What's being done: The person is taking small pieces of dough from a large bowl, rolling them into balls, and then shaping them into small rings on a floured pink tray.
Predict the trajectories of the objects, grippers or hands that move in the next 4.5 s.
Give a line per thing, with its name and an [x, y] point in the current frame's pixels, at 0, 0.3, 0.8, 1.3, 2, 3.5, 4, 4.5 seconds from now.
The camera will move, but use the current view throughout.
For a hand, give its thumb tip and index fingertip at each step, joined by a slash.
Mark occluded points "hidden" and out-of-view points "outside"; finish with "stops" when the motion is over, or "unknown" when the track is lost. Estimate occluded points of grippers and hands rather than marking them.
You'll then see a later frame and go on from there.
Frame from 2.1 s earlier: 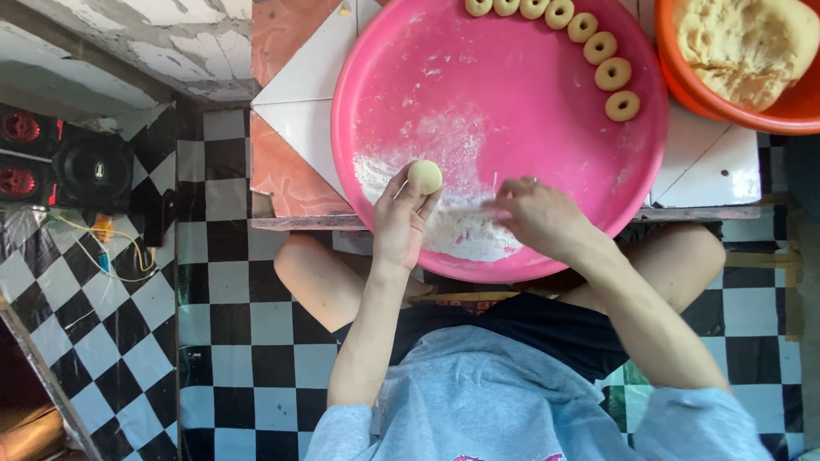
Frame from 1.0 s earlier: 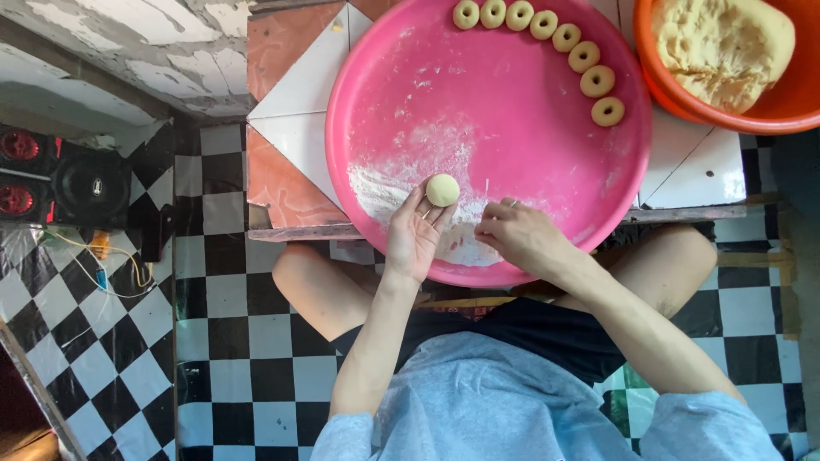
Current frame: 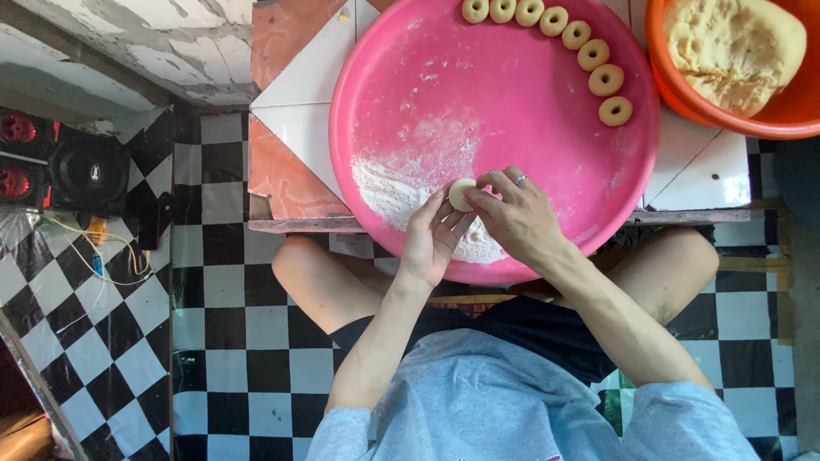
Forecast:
small round piece of dough: [464, 195] [466, 196] [464, 195] [465, 196] [446, 188] [462, 195] stops
left hand: [439, 191]/[456, 179] [440, 193]/[457, 181] [436, 190]/[454, 178] [442, 193]/[456, 177] [418, 185]/[435, 172] [437, 192]/[453, 177] [442, 193]/[458, 177] [445, 193]/[461, 177]
right hand: [472, 194]/[472, 195] [471, 193]/[473, 194] [484, 189]/[484, 174] [471, 199]/[472, 194] [490, 234]/[492, 229] [475, 194]/[472, 192] [469, 202]/[470, 199] [470, 204]/[473, 198]

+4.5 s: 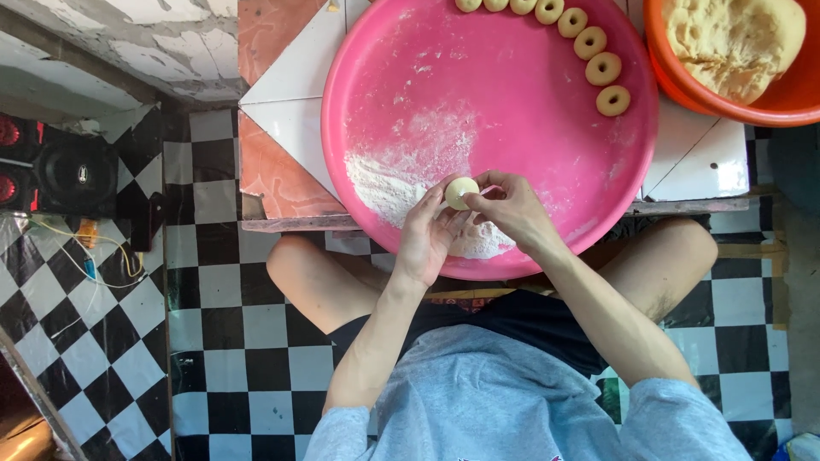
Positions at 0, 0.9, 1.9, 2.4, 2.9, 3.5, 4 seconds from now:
left hand: [439, 189]/[455, 172] [438, 189]/[456, 172] [464, 215]/[460, 174] [476, 216]/[461, 173] [483, 222]/[461, 175] stops

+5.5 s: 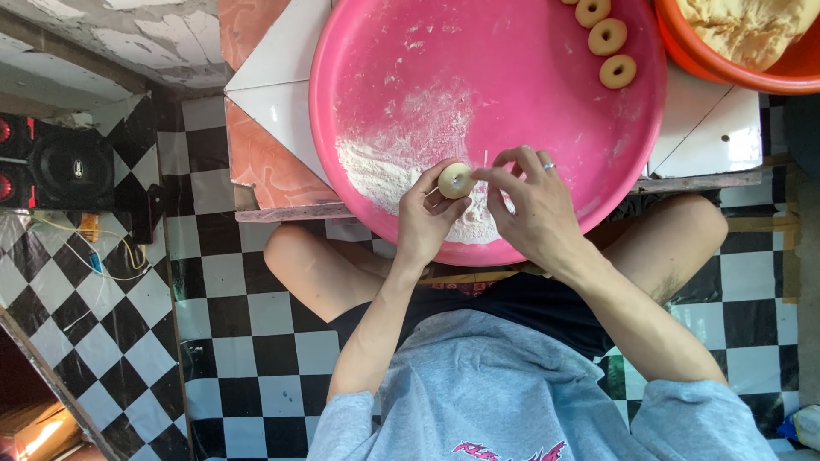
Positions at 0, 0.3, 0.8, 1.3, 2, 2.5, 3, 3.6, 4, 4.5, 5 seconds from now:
small round piece of dough: [456, 181] [464, 191] [468, 186] [476, 184] [454, 176] [452, 174] [453, 171] [449, 181] [450, 172] [453, 173] [451, 182]
left hand: [470, 204]/[452, 160] [476, 211]/[465, 158] [484, 207]/[467, 161] [490, 215]/[481, 159] [434, 175]/[453, 152] [427, 172]/[448, 154] [432, 157]/[454, 150] [439, 158]/[458, 159] [429, 148]/[462, 147] [440, 153]/[468, 152] [443, 152]/[463, 161]
right hand: [498, 184]/[473, 176] [482, 194]/[480, 175] [470, 190]/[470, 190] [479, 188]/[476, 188] [481, 193]/[463, 179] [475, 216]/[458, 178] [469, 228]/[457, 172] [466, 235]/[451, 181] [472, 228]/[453, 178] stops

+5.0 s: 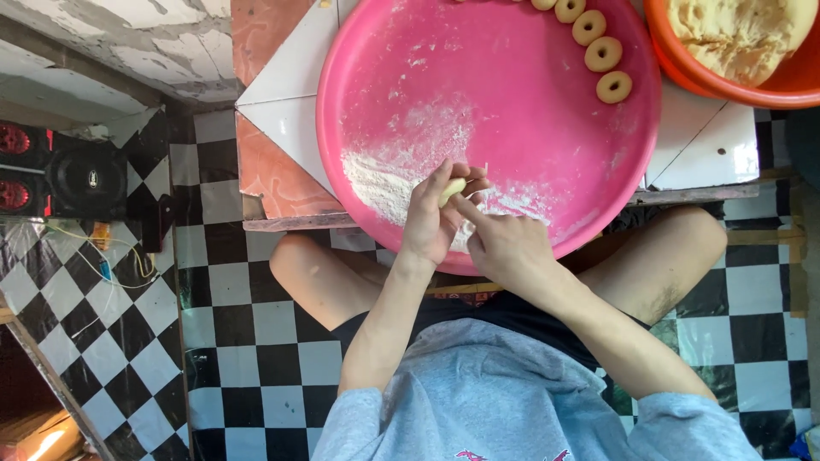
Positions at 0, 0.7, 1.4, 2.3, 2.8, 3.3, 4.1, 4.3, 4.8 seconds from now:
small round piece of dough: [452, 191] [455, 185] [536, 82] [472, 157] [459, 156] [455, 156] [467, 165] [533, 109] [525, 105]
left hand: [444, 162]/[463, 171] [439, 160]/[468, 169] [443, 189]/[439, 173] [446, 149]/[466, 138] [434, 151]/[459, 133] [434, 159]/[455, 136] [431, 158]/[459, 141] [441, 174]/[439, 156] [447, 185]/[446, 168]
right hand: [478, 235]/[453, 191] [468, 245]/[448, 185] [514, 119]/[535, 101] [478, 167]/[473, 139] [477, 186]/[465, 168] [478, 216]/[457, 167] [505, 179]/[468, 158] [529, 135]/[525, 122] [516, 126]/[526, 108]

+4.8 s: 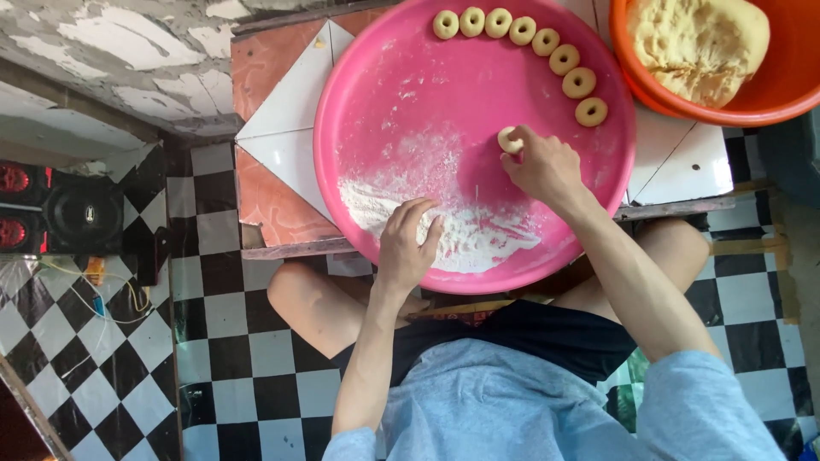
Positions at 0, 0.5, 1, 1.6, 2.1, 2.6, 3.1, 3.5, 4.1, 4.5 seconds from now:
small round piece of dough: [510, 140] [466, 206] [452, 228] [453, 215] [460, 218] stops
left hand: [441, 217]/[439, 201] [509, 237]/[479, 172] [500, 253]/[479, 217] [452, 208]/[459, 194] [453, 218]/[461, 193] [464, 222]/[464, 194] [454, 222]/[466, 190] [458, 218]/[467, 197] [456, 220]/[465, 196] [452, 223]/[466, 197]
right hand: [503, 159]/[511, 142] [523, 189]/[475, 199] [521, 209]/[461, 220] [487, 249]/[450, 221] [469, 264]/[454, 222] [463, 257]/[454, 221] [475, 261]/[456, 214] [474, 265]/[451, 232] [467, 274]/[450, 220] [487, 257]/[456, 216]

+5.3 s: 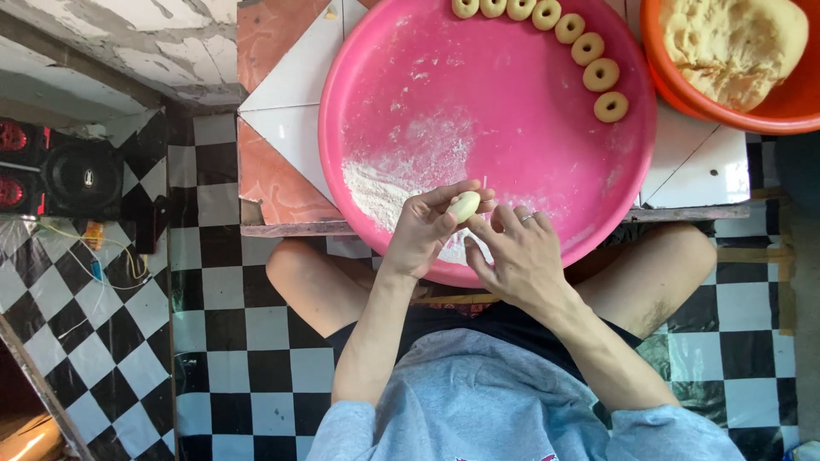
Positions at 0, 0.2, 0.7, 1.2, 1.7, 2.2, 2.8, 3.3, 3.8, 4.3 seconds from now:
left hand: [455, 212]/[476, 179] [457, 212]/[479, 182] [456, 210]/[478, 179] [461, 216]/[478, 183] [454, 210]/[477, 184] [453, 213]/[477, 185] [459, 210]/[477, 183] [453, 204]/[472, 182] [462, 201]/[471, 182] [482, 209]/[468, 183]
right hand: [467, 238]/[461, 215] [465, 268]/[453, 233] [463, 247]/[453, 211] [465, 249]/[460, 203] [466, 238]/[460, 209] [468, 239]/[462, 211] [485, 233]/[462, 214] [466, 225]/[472, 221] [487, 218]/[487, 189] [480, 228]/[482, 191]

